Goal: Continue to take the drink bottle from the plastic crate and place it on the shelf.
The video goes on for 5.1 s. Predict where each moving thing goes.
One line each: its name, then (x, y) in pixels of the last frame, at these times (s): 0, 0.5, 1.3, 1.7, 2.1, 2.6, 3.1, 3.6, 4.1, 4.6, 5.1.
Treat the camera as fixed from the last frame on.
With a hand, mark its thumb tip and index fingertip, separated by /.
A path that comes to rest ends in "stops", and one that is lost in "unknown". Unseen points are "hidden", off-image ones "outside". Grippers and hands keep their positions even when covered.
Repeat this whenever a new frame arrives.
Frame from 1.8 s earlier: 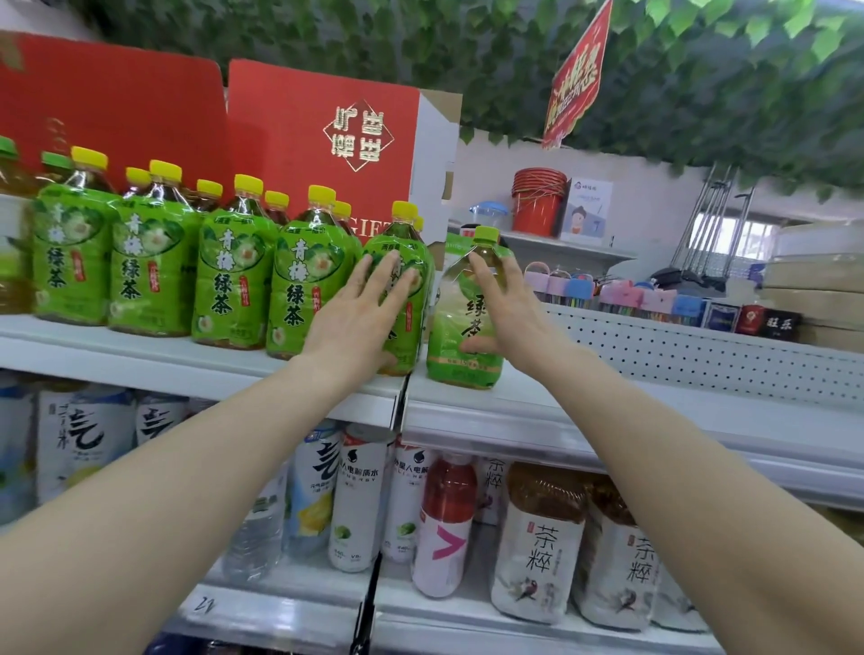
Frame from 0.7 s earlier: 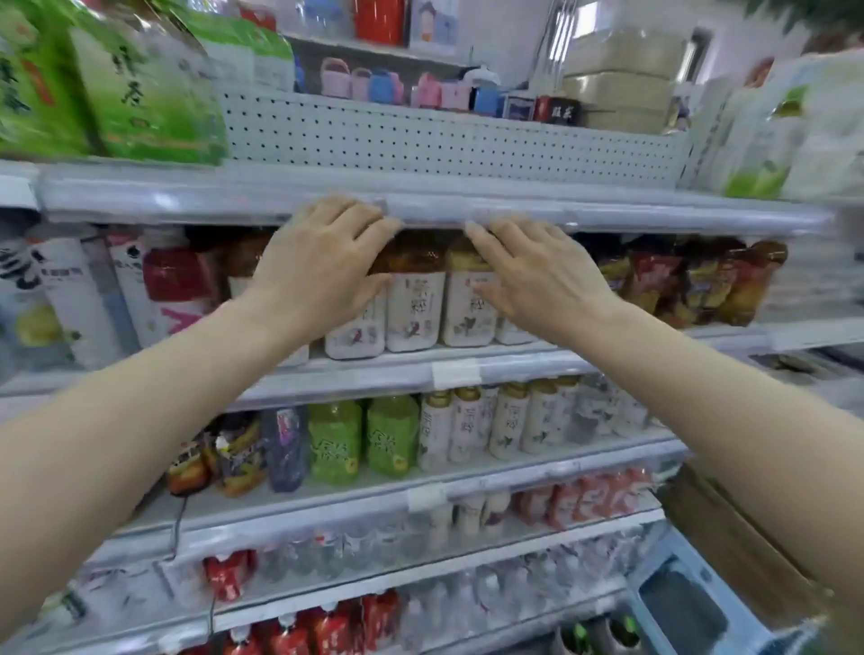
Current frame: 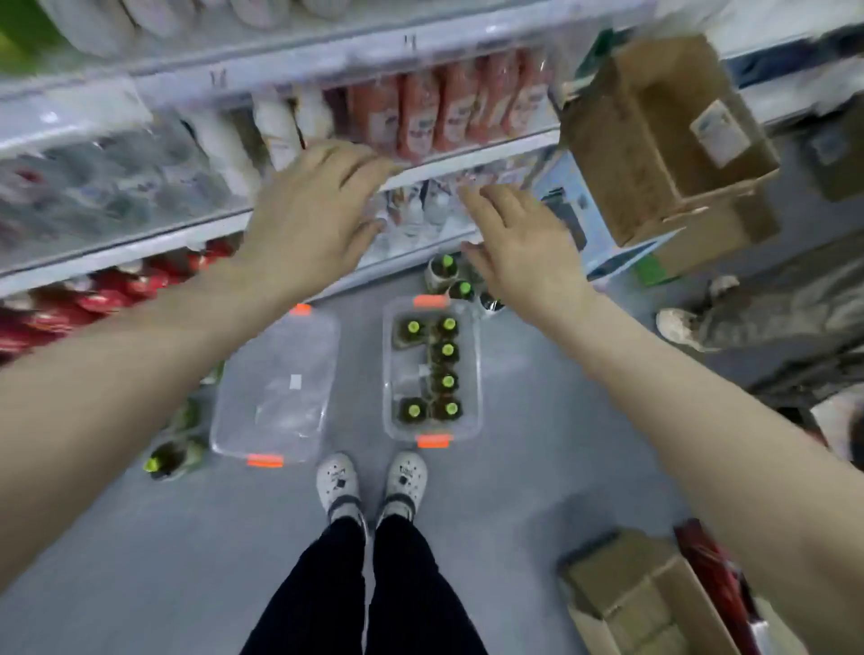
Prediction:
green tea bottle with green cap: (443, 382) (443, 382) (435, 369) (401, 368) (390, 370) (389, 371) (350, 362) outside hidden hidden hidden
green tea bottle with green cap: (444, 354) (444, 354) (444, 354) (444, 354) (442, 354) (446, 364) (449, 355) (215, 181) hidden hidden hidden
left hand: (374, 222)/(379, 163) (392, 396)/(398, 375) (417, 393)/(421, 357) (410, 377)/(395, 349) (398, 369)/(380, 358) (399, 373)/(376, 356) (367, 375)/(328, 333) outside unknown
right hand: (468, 237)/(474, 185) (447, 390)/(454, 367) (439, 373)/(444, 360) (441, 340)/(452, 332) (444, 371)/(454, 341) (438, 368)/(462, 358) (441, 366)/(470, 335) (133, 133)/outside unknown

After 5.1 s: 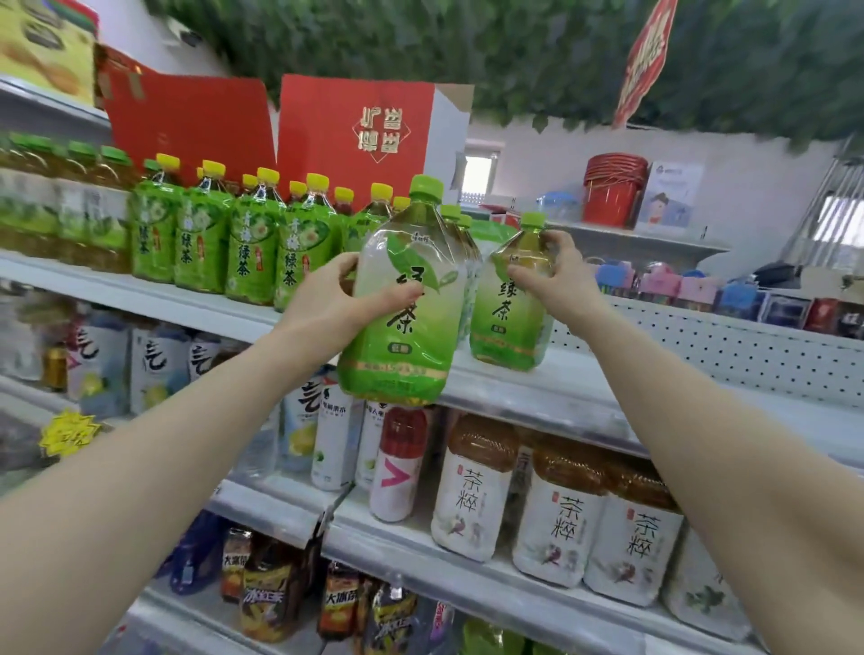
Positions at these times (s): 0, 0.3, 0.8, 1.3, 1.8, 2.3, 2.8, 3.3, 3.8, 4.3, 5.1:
green tea bottle with green cap: (405, 300) (412, 315) (442, 368) (519, 272) (505, 297) (504, 298) (509, 296) (513, 297) (513, 297) hidden hidden
green tea bottle with green cap: (514, 297) (512, 297) (508, 273) hidden hidden hidden hidden hidden hidden hidden hidden
left hand: (421, 290)/(392, 263) (424, 296)/(402, 276) (441, 343)/(440, 331) (423, 277)/(418, 230) (432, 309)/(443, 244) (450, 322)/(465, 239) (460, 324)/(470, 241) (476, 329)/(474, 270) (602, 499)/(611, 432) outside outside
right hand: (509, 269)/(539, 234) (512, 274)/(538, 244) (456, 339)/(461, 310) (511, 250)/(539, 227) (492, 282)/(534, 249) (484, 341)/(498, 249) (491, 338)/(506, 252) (543, 334)/(561, 268) (757, 544)/(772, 460) outside unknown

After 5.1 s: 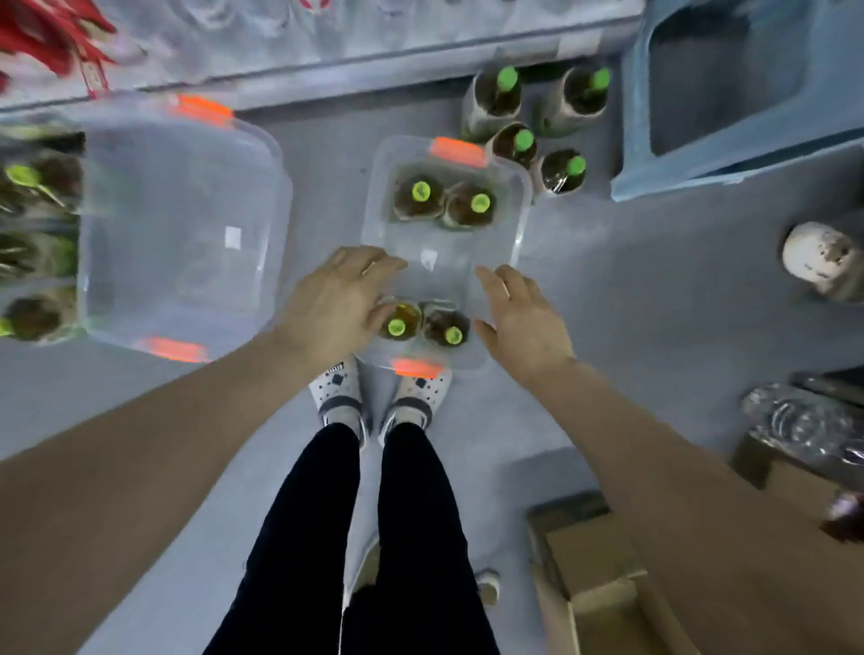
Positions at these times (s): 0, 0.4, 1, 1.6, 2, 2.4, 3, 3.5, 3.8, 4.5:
green tea bottle with green cap: (445, 328) (441, 326) (455, 295) (356, 252) (353, 267) (351, 260) (335, 262) hidden hidden hidden
green tea bottle with green cap: (400, 321) (400, 321) (400, 321) (400, 321) (405, 303) (409, 278) (470, 292) (655, 104) hidden hidden
left hand: (386, 307)/(398, 263) (393, 331)/(397, 303) (419, 314)/(415, 257) (376, 253)/(341, 232) (370, 272)/(347, 251) (363, 260)/(344, 242) (349, 261)/(306, 243) unknown
right hand: (478, 321)/(486, 266) (450, 345)/(450, 306) (455, 277)/(458, 266) (403, 299)/(419, 271) (380, 307)/(402, 282) (392, 280)/(420, 255) (457, 283)/(507, 268) unknown

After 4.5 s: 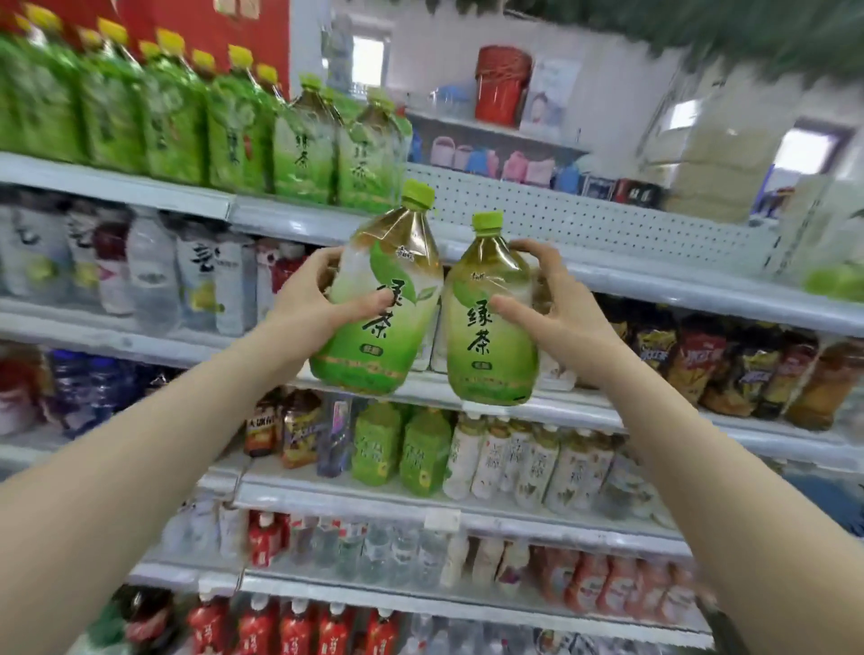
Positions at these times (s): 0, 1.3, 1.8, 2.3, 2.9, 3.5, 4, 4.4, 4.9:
green tea bottle with green cap: (381, 297) (367, 151) (427, 152) (429, 175) (429, 174) (429, 175) (434, 184) (434, 184) hidden
green tea bottle with green cap: (491, 317) (433, 176) hidden hidden hidden hidden hidden hidden hidden
left hand: (400, 305)/(366, 263) (377, 139)/(351, 135) (398, 124)/(386, 118) (376, 183)/(378, 131) (375, 198)/(391, 132) (389, 197)/(392, 138) (466, 243)/(460, 205) (582, 361)/(580, 314) (681, 557)/(672, 516)
right hand: (493, 299)/(507, 248) (435, 154)/(450, 125) (426, 128)/(439, 106) (425, 159)/(454, 133) (413, 205)/(439, 128) (418, 196)/(436, 134) (510, 262)/(517, 211) (647, 389)/(658, 333) (748, 617)/(741, 558)

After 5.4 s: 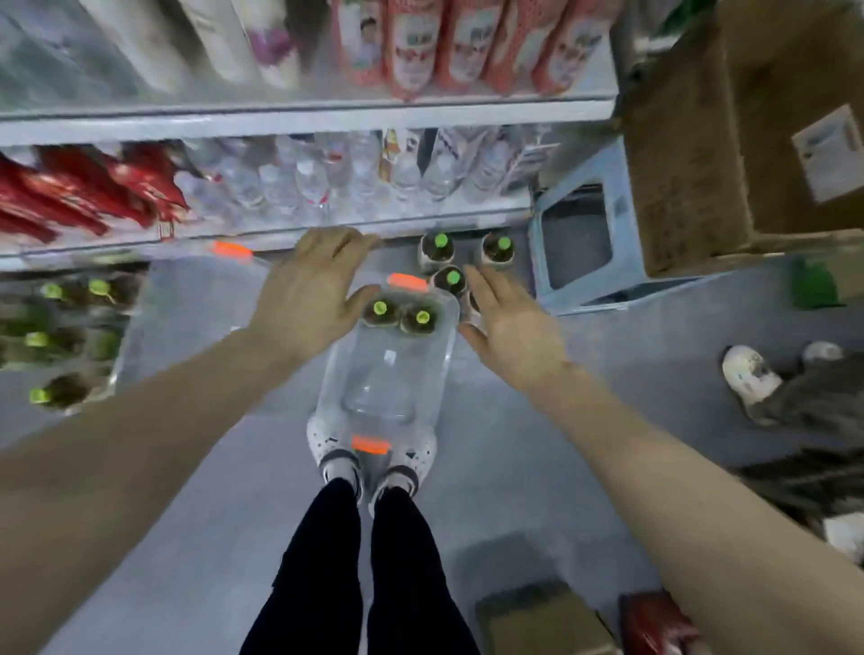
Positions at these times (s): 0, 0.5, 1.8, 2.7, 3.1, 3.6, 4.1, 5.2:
green tea bottle with green cap: (419, 319) (419, 319) (346, 331) (317, 335) (216, 318) hidden hidden hidden
green tea bottle with green cap: (381, 313) (381, 313) (381, 313) (408, 338) (403, 307) hidden hidden hidden
left hand: (368, 288)/(368, 245) (368, 354)/(372, 326) (356, 330)/(338, 313) (323, 325)/(304, 318) (214, 312)/(181, 280) unknown
right hand: (461, 322)/(471, 265) (421, 340)/(433, 310) (388, 323)/(397, 296) (401, 337)/(428, 323) (385, 306)/(428, 267) unknown

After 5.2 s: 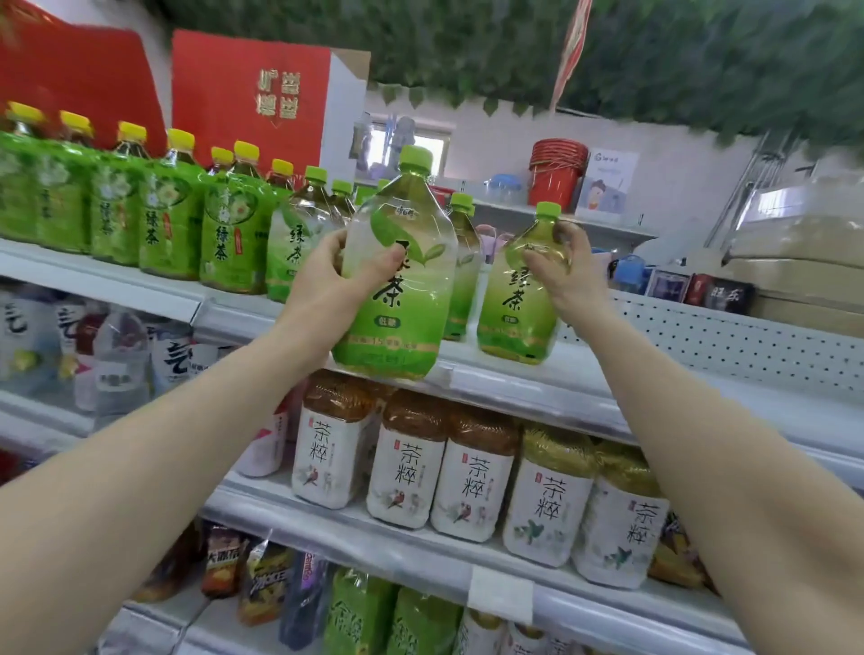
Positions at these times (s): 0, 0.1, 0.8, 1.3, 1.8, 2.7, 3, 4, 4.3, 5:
green tea bottle with green cap: (398, 273) (403, 269) (540, 269) (531, 289) (532, 288) (523, 288) (523, 299) hidden hidden hidden
left hand: (408, 249)/(378, 236) (410, 247)/(382, 237) (518, 222)/(515, 221) (448, 298)/(459, 232) (453, 320)/(473, 233) (450, 316)/(468, 247) (494, 341)/(492, 291) outside outside outside
right hand: (519, 251)/(550, 225) (521, 253)/(550, 230) (541, 211)/(556, 202) (523, 252)/(552, 236) (502, 347)/(543, 239) (517, 334)/(540, 254) (570, 367)/(587, 312) outside outside outside

